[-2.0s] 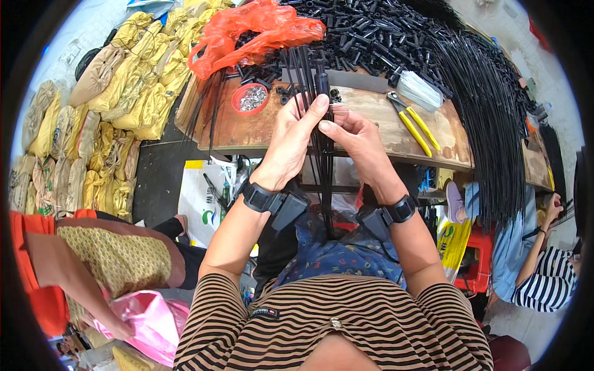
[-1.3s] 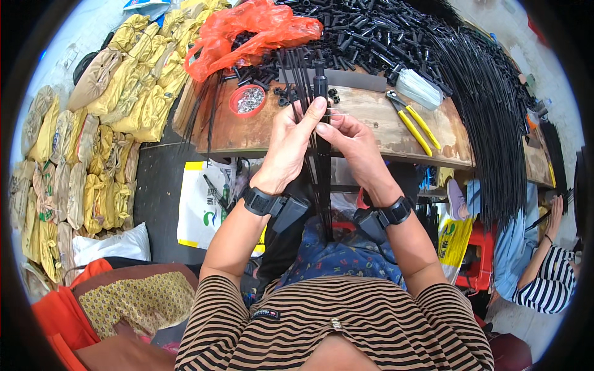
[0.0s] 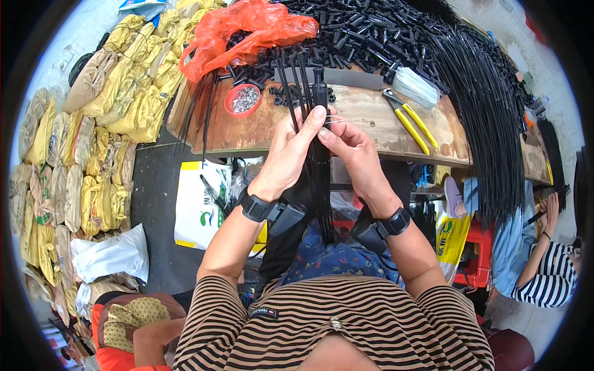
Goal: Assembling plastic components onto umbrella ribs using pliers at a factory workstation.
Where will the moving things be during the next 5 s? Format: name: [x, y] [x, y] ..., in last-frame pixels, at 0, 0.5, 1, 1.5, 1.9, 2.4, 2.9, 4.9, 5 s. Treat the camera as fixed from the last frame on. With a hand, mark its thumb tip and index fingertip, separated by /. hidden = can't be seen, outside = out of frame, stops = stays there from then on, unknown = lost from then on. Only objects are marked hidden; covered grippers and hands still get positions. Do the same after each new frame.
yellow-handled pliers: [408, 120] [408, 120] [408, 120] [408, 120] [408, 120] [408, 118] [368, 155] [371, 145] [372, 147]
left hand: [319, 109]/[332, 112] [310, 106]/[330, 111] [319, 105]/[329, 106] [320, 104]/[333, 111] [328, 105]/[338, 117] [331, 102]/[343, 109] [330, 101]/[336, 113] [319, 104]/[333, 116] [320, 104]/[334, 116]
right hand: [324, 134]/[319, 127] [327, 144]/[319, 140] [337, 147]/[342, 133] [339, 131]/[338, 133] [352, 123]/[353, 120] [401, 122]/[412, 106] [359, 164]/[362, 139] [383, 158]/[378, 125] [381, 162]/[377, 132]

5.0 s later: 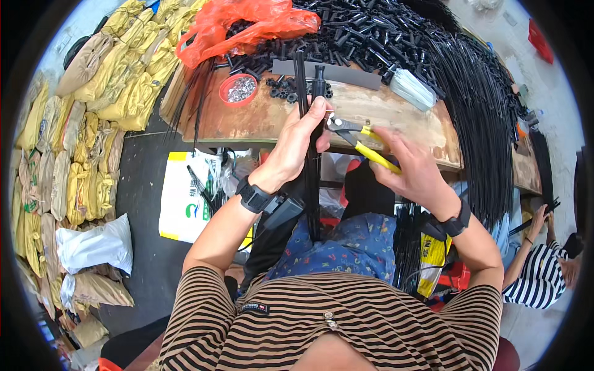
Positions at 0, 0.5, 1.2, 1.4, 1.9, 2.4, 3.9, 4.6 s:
yellow-handled pliers: [369, 143] [375, 160] [375, 160] [384, 157] [377, 160] [375, 159] [369, 147] [358, 153]
left hand: [318, 97]/[331, 111] [328, 104]/[340, 121] [326, 104]/[341, 122] [334, 107]/[346, 126] [340, 111]/[347, 120] [344, 112]/[348, 123] [311, 94]/[327, 110] [317, 88]/[324, 113]
right hand: [375, 159]/[373, 129] [380, 145]/[356, 162] [374, 159]/[381, 183] [377, 157]/[391, 179] [381, 161]/[370, 166] [379, 163]/[368, 161] [378, 166]/[376, 136] [363, 184]/[362, 149]

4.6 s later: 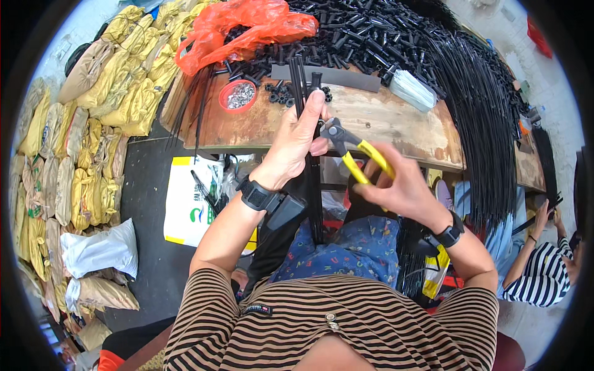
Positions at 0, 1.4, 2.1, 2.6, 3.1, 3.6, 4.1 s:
black umbrella rib bundle with wired plastic runner: [311, 148] [300, 149] [309, 149] [311, 149] [284, 155] [250, 165] [251, 160]
yellow-handled pliers: [358, 158] [354, 136] [360, 163] [360, 167] [356, 145] [268, 84] [258, 78]
left hand: [316, 92]/[324, 118] [298, 90]/[316, 111] [314, 94]/[335, 122] [317, 95]/[336, 125] [275, 96]/[296, 118] [225, 114]/[246, 129] [228, 113]/[249, 129]
right hand: [365, 188]/[364, 153] [374, 158]/[378, 122] [383, 157]/[351, 172] [380, 165]/[345, 182] [359, 165]/[343, 159] [259, 92]/[264, 82] [256, 91]/[256, 78]

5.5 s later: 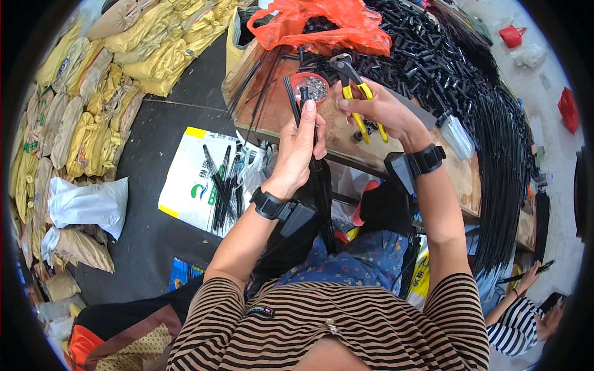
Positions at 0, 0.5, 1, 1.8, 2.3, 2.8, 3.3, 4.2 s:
black umbrella rib bundle with wired plastic runner: [316, 160] [345, 163] [357, 164] [353, 164] [365, 168] [366, 168] [367, 167] [373, 166]
yellow-handled pliers: [358, 96] [391, 123] [393, 135] [402, 132] [405, 150] [406, 151] [406, 151] [411, 148]
left hand: [306, 103]/[321, 125] [355, 108]/[363, 115] [370, 106]/[377, 126] [369, 104]/[373, 124] [382, 107]/[390, 129] [385, 111]/[393, 133] [386, 112]/[391, 134] [396, 115]/[397, 133]
right hand: [342, 106]/[337, 93] [372, 124]/[372, 115] [387, 133]/[395, 116] [386, 135]/[389, 110] [389, 138]/[390, 124] [390, 139]/[391, 127] [390, 139]/[391, 129] [394, 138]/[397, 135]

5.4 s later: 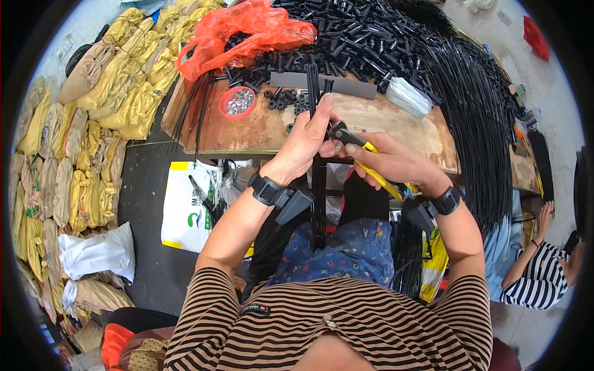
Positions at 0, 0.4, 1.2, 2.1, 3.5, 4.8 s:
yellow-handled pliers: [370, 160] [366, 158] [370, 161] [361, 168] [360, 171] [374, 164]
left hand: [327, 95]/[340, 127] [318, 94]/[333, 126] [325, 102]/[335, 133] [309, 100]/[330, 129] [308, 97]/[331, 126] [337, 126]/[331, 134]
right hand: [349, 151]/[349, 161] [345, 149]/[339, 152] [351, 147]/[352, 159] [343, 156]/[339, 165] [345, 157]/[334, 171] [346, 152]/[349, 171]

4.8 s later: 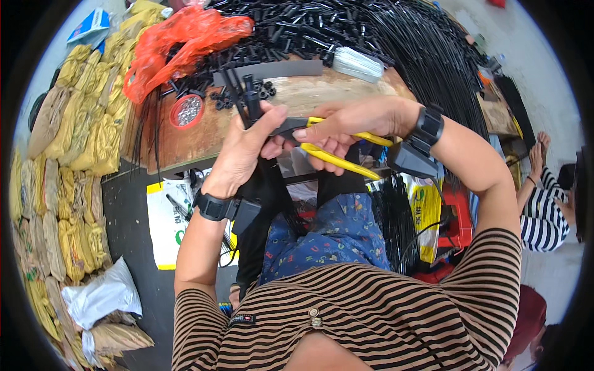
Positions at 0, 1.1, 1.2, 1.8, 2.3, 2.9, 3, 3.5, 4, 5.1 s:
yellow-handled pliers: [330, 140] [322, 140] [322, 139] [315, 156] [317, 149] [314, 154] [312, 155] [309, 155] [312, 99] [312, 87]
left hand: [283, 111]/[280, 120] [251, 93]/[280, 119] [252, 94]/[280, 120] [242, 94]/[275, 122] [247, 95]/[278, 119] [245, 97]/[279, 121] [246, 97]/[279, 122] [244, 95]/[278, 121] [240, 93]/[267, 120] [278, 101]/[288, 108]
right hand: [296, 135]/[307, 153] [319, 132]/[310, 147] [319, 132]/[311, 148] [314, 149]/[297, 159] [317, 141]/[305, 159] [313, 149]/[299, 161] [312, 151]/[299, 162] [308, 154]/[301, 170] [311, 110]/[315, 98] [296, 104]/[307, 93]

